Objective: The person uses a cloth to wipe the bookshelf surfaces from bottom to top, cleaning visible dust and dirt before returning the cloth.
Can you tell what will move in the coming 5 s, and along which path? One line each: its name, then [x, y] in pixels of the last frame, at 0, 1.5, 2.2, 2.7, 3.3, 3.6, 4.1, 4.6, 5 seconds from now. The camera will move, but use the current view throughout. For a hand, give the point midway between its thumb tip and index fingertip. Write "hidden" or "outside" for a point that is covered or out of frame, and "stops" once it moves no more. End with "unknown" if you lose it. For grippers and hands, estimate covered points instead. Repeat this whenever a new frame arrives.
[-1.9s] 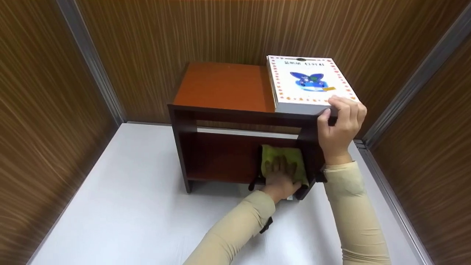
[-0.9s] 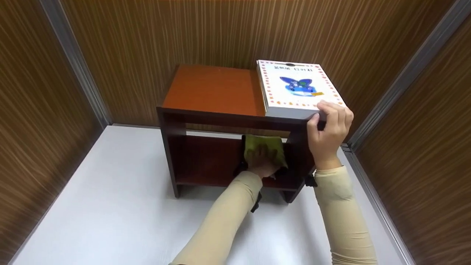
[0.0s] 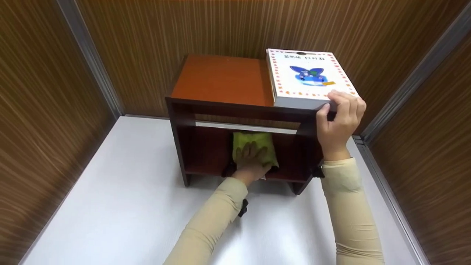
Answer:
yellow-green cleaning cloth: [254, 149] [234, 140] [226, 148] [220, 155] [212, 150] [212, 146] [212, 136] [213, 142] [212, 152]
left hand: [273, 153] [253, 141] unknown

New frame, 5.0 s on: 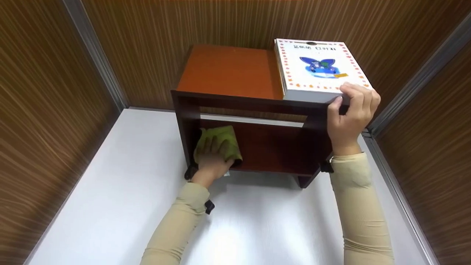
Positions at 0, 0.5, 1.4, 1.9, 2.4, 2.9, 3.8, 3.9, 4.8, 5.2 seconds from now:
yellow-green cleaning cloth: [218, 145] [218, 154] [226, 159] [261, 161] [285, 165] [293, 167] [239, 161] [231, 160] [215, 158] [223, 114]
left hand: [235, 146] [235, 157] [246, 161] [280, 164] [305, 167] [312, 171] [258, 161] [250, 160] [230, 155] [241, 111]

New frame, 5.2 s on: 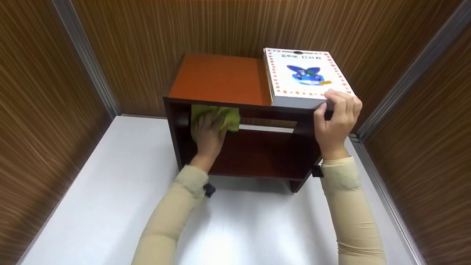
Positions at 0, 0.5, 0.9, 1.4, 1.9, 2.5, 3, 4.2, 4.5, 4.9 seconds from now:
yellow-green cleaning cloth: [215, 120] [214, 115] [217, 117] [269, 120] [286, 123] [281, 121] [259, 120] [215, 117] [215, 117] [219, 117]
left hand: [232, 117] [225, 105] [235, 107] [275, 122] [294, 123] [287, 121] [269, 118] [223, 115] [224, 115] [232, 117]

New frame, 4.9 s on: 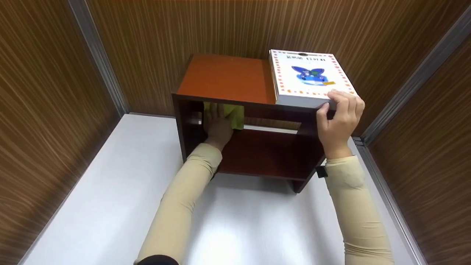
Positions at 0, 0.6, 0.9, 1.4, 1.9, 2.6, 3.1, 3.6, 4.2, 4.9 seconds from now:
yellow-green cleaning cloth: [224, 116] [245, 118] [255, 119] [272, 120] [287, 122] [269, 121] [237, 117] [217, 115] [222, 116] [251, 120]
left hand: [237, 117] [256, 120] [267, 121] [281, 123] [294, 125] [276, 121] [247, 115] [227, 119] [239, 118] [266, 120]

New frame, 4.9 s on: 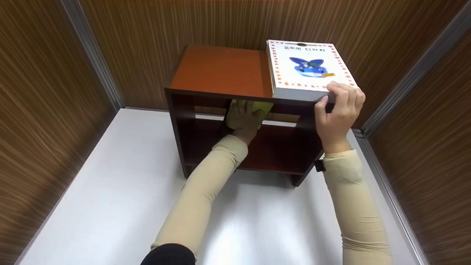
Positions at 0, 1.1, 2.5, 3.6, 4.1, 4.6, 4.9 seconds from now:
yellow-green cleaning cloth: [249, 113] [284, 117] [217, 110] [219, 110] [252, 113] [283, 116] [289, 116]
left hand: [263, 114] [292, 119] [230, 109] [229, 109] [260, 115] [284, 120] [288, 116]

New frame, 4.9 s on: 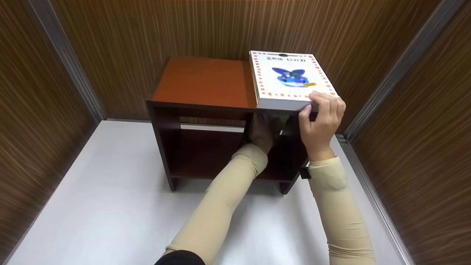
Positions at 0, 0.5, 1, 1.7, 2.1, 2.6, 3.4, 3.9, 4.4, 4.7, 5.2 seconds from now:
yellow-green cleaning cloth: [274, 124] [272, 124] [262, 123] [235, 122] [217, 123] [201, 126] [276, 139] [297, 134] [297, 133] [294, 131] [292, 148]
left hand: [274, 124] [272, 123] [264, 125] [246, 129] [230, 129] [210, 129] [275, 130] [299, 121] [303, 126] [296, 119] [295, 139]
right hand: [313, 99] [313, 99] [313, 99] [314, 99] [313, 99] [313, 99] [323, 100] [331, 102] [336, 103] stops

